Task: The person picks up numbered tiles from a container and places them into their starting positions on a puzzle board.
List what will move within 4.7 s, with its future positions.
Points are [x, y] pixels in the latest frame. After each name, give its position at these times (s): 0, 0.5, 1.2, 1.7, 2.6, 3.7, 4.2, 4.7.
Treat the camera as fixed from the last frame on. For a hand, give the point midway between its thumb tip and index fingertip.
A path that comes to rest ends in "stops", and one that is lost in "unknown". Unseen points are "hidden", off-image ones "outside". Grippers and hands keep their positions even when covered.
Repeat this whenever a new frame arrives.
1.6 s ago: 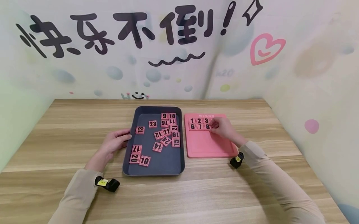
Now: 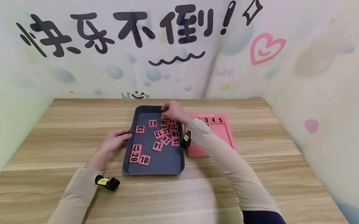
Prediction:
pink number 9 tile: [165, 116] [163, 116] [163, 117] [162, 118] [162, 118] [200, 118] [215, 124] [216, 128]
right hand: [161, 112] [160, 114] [162, 115] [162, 117] [161, 118] [199, 119] [214, 125] [216, 128]

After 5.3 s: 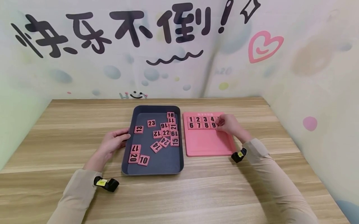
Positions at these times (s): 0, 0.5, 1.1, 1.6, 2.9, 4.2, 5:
pink number 10 tile: [144, 160] [144, 160] [144, 160] [144, 160] [144, 160] [156, 148] [181, 136]
right hand: [216, 127] [216, 127] [211, 125] [185, 132] [144, 158] [156, 149] [182, 136]

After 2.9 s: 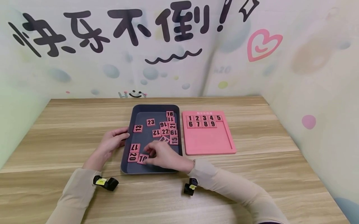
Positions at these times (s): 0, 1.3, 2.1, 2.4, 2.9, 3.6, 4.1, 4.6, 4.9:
pink number 10 tile: [143, 159] [156, 147] [180, 134] [190, 131] [205, 126] [219, 122] stops
right hand: [144, 157] [156, 148] [181, 135] [190, 131] [206, 127] [219, 123] stops

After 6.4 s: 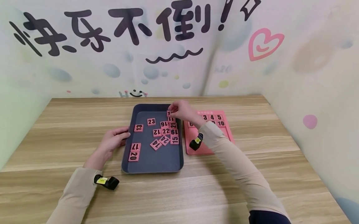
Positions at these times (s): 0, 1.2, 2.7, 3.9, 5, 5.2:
pink number 11 tile: [171, 119] [162, 123] [162, 122] [193, 126] [197, 135] [197, 135]
right hand: [168, 114] [159, 123] [161, 122] [193, 128] [195, 136] [195, 137]

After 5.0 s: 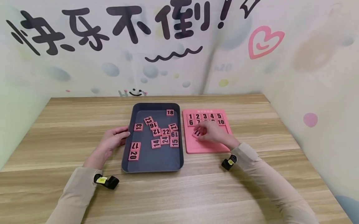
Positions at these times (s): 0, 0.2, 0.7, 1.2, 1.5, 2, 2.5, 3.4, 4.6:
right hand: [195, 135] [195, 136] [196, 136] [197, 136] [195, 135] [195, 133] [184, 123] [156, 125] [155, 133]

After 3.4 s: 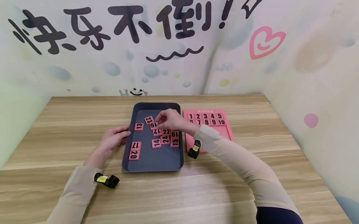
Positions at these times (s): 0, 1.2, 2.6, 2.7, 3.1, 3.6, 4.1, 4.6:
pink number 12 tile: [157, 132] [157, 132] [189, 125] [193, 127] [203, 131] [207, 133] stops
right hand: [157, 125] [156, 133] [188, 127] [191, 128] [202, 133] [204, 135] stops

